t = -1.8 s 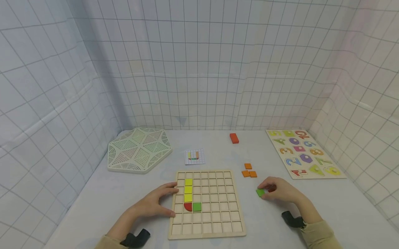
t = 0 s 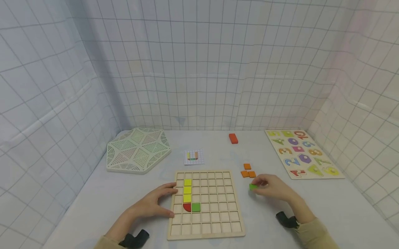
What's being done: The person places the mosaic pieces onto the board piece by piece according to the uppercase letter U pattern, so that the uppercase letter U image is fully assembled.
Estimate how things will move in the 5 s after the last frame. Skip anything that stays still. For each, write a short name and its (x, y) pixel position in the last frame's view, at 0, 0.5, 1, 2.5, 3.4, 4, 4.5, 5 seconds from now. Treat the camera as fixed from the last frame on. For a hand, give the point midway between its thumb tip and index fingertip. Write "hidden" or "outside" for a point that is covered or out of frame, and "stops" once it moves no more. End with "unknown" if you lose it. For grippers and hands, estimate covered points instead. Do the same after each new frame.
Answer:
green square tile: (253, 187) (233, 191) (214, 197) (206, 201) (207, 204) stops
right hand: (246, 189) (224, 192) (207, 199) (198, 203) (200, 206) stops

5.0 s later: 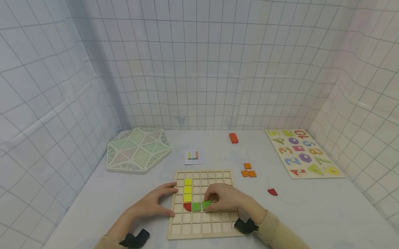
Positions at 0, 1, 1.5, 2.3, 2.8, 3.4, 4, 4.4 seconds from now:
right hand: (199, 206) (198, 206) (198, 207) (202, 204) (224, 187) (252, 184) (258, 185) (260, 187)

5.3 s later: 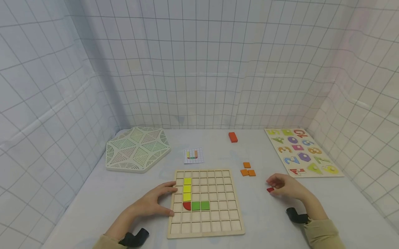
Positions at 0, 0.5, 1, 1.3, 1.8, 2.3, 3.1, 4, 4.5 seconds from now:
red quarter-circle tile: (271, 190) (270, 187) (269, 186) (269, 186) (270, 186) (271, 186) (261, 180) (235, 177) (223, 183)
right hand: (261, 187) (262, 186) (262, 186) (262, 186) (262, 186) (262, 186) (252, 179) (227, 178) (215, 184)

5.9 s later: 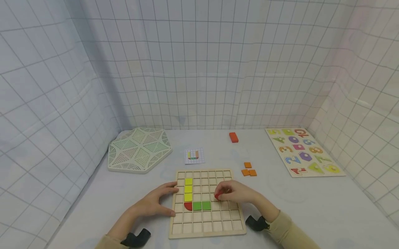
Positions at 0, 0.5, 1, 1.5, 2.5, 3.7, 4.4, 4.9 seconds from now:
red quarter-circle tile: (218, 196) (217, 199) (215, 202) stops
right hand: (210, 197) (209, 197) (209, 200) (210, 204) (212, 200) (241, 167) (244, 169) (244, 171)

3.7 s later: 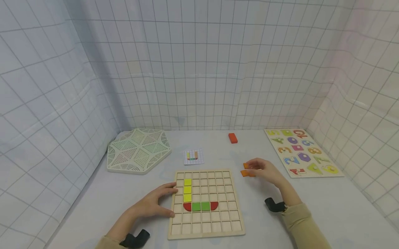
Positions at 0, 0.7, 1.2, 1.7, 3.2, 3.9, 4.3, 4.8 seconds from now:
orange square tile: (252, 175) (252, 174) (251, 173) (251, 173) (251, 172) (250, 171) (248, 169) (242, 167)

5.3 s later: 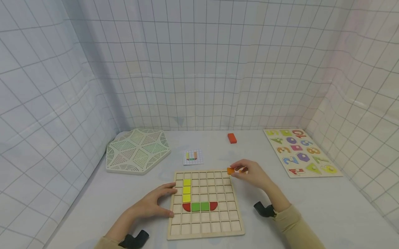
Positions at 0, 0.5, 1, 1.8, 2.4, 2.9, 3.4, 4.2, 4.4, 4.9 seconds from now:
orange square tile: (231, 171) (221, 178) (215, 185) (214, 191) (214, 194) stops
right hand: (224, 171) (214, 178) (209, 185) (207, 191) (207, 194) stops

